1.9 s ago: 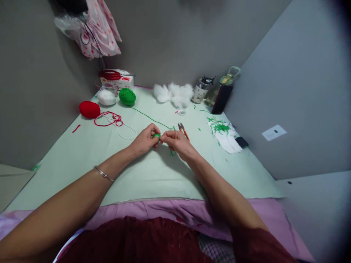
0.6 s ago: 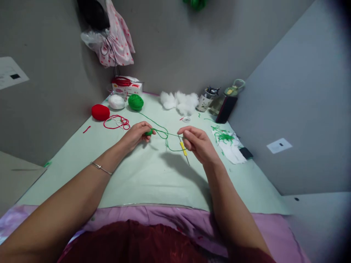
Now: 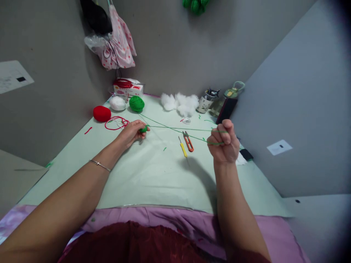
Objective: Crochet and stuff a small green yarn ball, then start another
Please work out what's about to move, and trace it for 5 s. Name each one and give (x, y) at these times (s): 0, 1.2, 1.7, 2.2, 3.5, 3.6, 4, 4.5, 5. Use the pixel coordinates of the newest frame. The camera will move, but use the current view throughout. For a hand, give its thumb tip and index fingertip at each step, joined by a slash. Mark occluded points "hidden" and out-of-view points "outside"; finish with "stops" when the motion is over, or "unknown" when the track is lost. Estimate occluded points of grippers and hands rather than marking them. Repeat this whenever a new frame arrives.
small green crocheted ball: (144, 129) (138, 116) (159, 134) (165, 138) (163, 174) (163, 174) (177, 168) (172, 169) (172, 166)
yellow-handled crochet hook: (184, 150) (180, 144) (182, 141) (194, 124) (182, 185) (184, 186) (197, 174) (193, 178) (192, 176)
left hand: (147, 129)/(145, 126) (139, 115)/(138, 110) (162, 132)/(162, 130) (168, 136)/(169, 136) (166, 164)/(166, 168) (164, 161)/(167, 170) (154, 161)/(150, 179) (159, 172)/(152, 171) (166, 172)/(169, 149)
right hand: (227, 122)/(223, 131) (182, 149)/(179, 146) (182, 141)/(178, 138) (194, 124)/(194, 126) (166, 174)/(159, 166) (166, 174)/(161, 167) (181, 164)/(179, 161) (178, 164)/(174, 161) (179, 164)/(179, 160)

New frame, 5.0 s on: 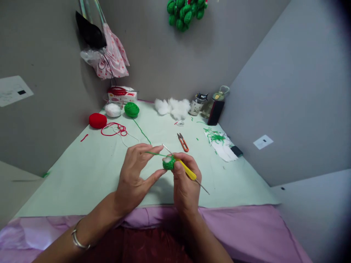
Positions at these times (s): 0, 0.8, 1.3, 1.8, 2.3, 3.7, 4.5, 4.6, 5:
small green crocheted ball: (169, 163) (166, 169) (167, 170) (164, 171) (162, 173) (163, 173) (160, 177) (160, 177) (167, 175)
yellow-handled crochet hook: (187, 170) (191, 173) (195, 173) (196, 169) (194, 171) (188, 206) (205, 173) (202, 167) (194, 188)
left hand: (164, 169)/(165, 147) (169, 173)/(162, 139) (168, 176)/(155, 135) (167, 175)/(155, 134) (165, 177)/(159, 136) (166, 175)/(163, 144) (163, 179)/(167, 149) (163, 180)/(168, 151) (168, 172)/(171, 156)
right hand: (175, 160)/(175, 157) (179, 166)/(175, 161) (182, 168)/(178, 163) (186, 165)/(178, 164) (181, 167)/(174, 167) (169, 183)/(162, 177) (188, 171)/(181, 172) (189, 167)/(182, 171) (174, 175)/(171, 170)

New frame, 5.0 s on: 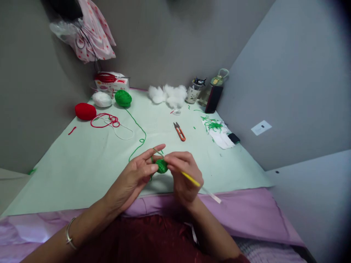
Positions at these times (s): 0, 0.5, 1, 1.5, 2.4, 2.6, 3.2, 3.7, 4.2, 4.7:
small green crocheted ball: (161, 166) (161, 169) (161, 169) (158, 172) (159, 168) (158, 168) (158, 168) (159, 170) (157, 174) (161, 171)
yellow-handled crochet hook: (190, 178) (197, 156) (194, 156) (196, 158) (200, 161) (200, 166) (183, 207) (202, 185) (199, 159) (195, 169)
left hand: (161, 163)/(165, 146) (160, 166)/(167, 150) (165, 174)/(166, 148) (165, 177)/(169, 153) (165, 172)/(163, 150) (164, 172)/(163, 151) (165, 170)/(162, 150) (163, 169)/(164, 147) (157, 167)/(171, 154) (165, 177)/(166, 149)
right hand: (169, 165)/(164, 161) (188, 156)/(181, 160) (181, 157)/(176, 160) (180, 162)/(173, 166) (184, 162)/(176, 165) (180, 166)/(172, 168) (165, 180)/(156, 179) (178, 175)/(172, 171) (185, 160)/(180, 162) (174, 166)/(168, 165)

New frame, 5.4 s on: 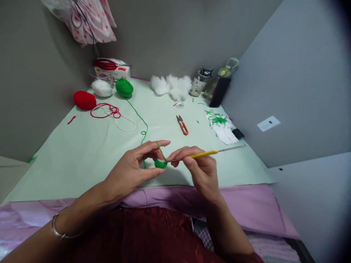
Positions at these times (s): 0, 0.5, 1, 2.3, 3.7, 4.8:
yellow-handled crochet hook: (203, 154) (176, 195) (207, 163) (198, 156) (189, 193) (202, 155)
left hand: (165, 169)/(170, 143) (168, 160)/(166, 142) (164, 166)/(170, 144) (170, 171)/(170, 143) (160, 156)/(166, 142) (158, 161)/(172, 149)
right hand: (183, 158)/(175, 161) (167, 169)/(156, 169) (186, 161)/(179, 160) (180, 156)/(174, 158) (170, 168)/(162, 164) (188, 157)/(183, 158)

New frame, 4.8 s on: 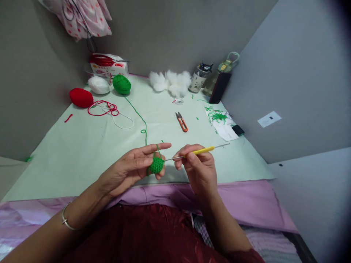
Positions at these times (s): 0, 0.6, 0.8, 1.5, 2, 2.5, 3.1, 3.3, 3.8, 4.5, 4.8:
small green crocheted ball: (156, 165) (158, 164) (159, 162) (158, 165) (157, 164) (156, 155) (158, 155) (157, 157) (156, 162) (160, 162) (159, 163)
yellow-handled crochet hook: (201, 151) (197, 152) (198, 158) (197, 147) (196, 150) (179, 194) (185, 193) (201, 172) (202, 151) (199, 160) (196, 146)
left hand: (156, 158)/(171, 146) (162, 169)/(168, 142) (168, 171)/(166, 139) (166, 171)/(168, 143) (164, 168)/(167, 142) (162, 159)/(161, 138) (161, 155)/(164, 138) (161, 159)/(163, 136) (156, 162)/(168, 144) (169, 168)/(167, 137) (166, 170)/(168, 140)
right hand: (187, 154)/(181, 155) (183, 155)/(177, 157) (176, 157)/(170, 157) (182, 154)/(175, 156) (177, 156)/(170, 159) (163, 167)/(155, 166) (167, 165)/(158, 162) (175, 161)/(169, 158) (187, 151)/(181, 154) (178, 157)/(171, 157) (183, 150)/(176, 154)

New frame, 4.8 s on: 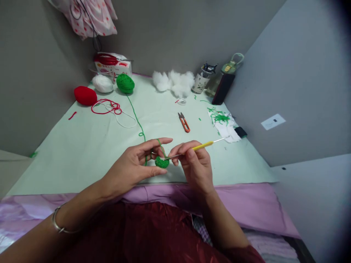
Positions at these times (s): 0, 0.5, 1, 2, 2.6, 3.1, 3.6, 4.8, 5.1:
small green crocheted ball: (162, 162) (160, 161) (162, 155) (165, 153) (158, 161) (166, 163) (162, 161) (163, 163) (163, 164)
yellow-handled crochet hook: (200, 147) (200, 158) (182, 196) (192, 187) (204, 157) (199, 162) (198, 150) (202, 150) (200, 151)
left hand: (169, 170)/(171, 140) (167, 165)/(170, 142) (161, 148)/(163, 135) (165, 153)/(168, 139) (162, 161)/(169, 140) (168, 164)/(173, 144) (170, 166)/(171, 142) (172, 170)/(172, 144) (171, 170)/(171, 145)
right hand: (187, 150)/(179, 154) (177, 161)/(168, 163) (170, 170)/(158, 168) (170, 164)/(163, 160) (185, 157)/(180, 156) (177, 160)/(172, 158) (183, 152)/(175, 153) (185, 154)/(179, 157) (185, 156)/(180, 158)

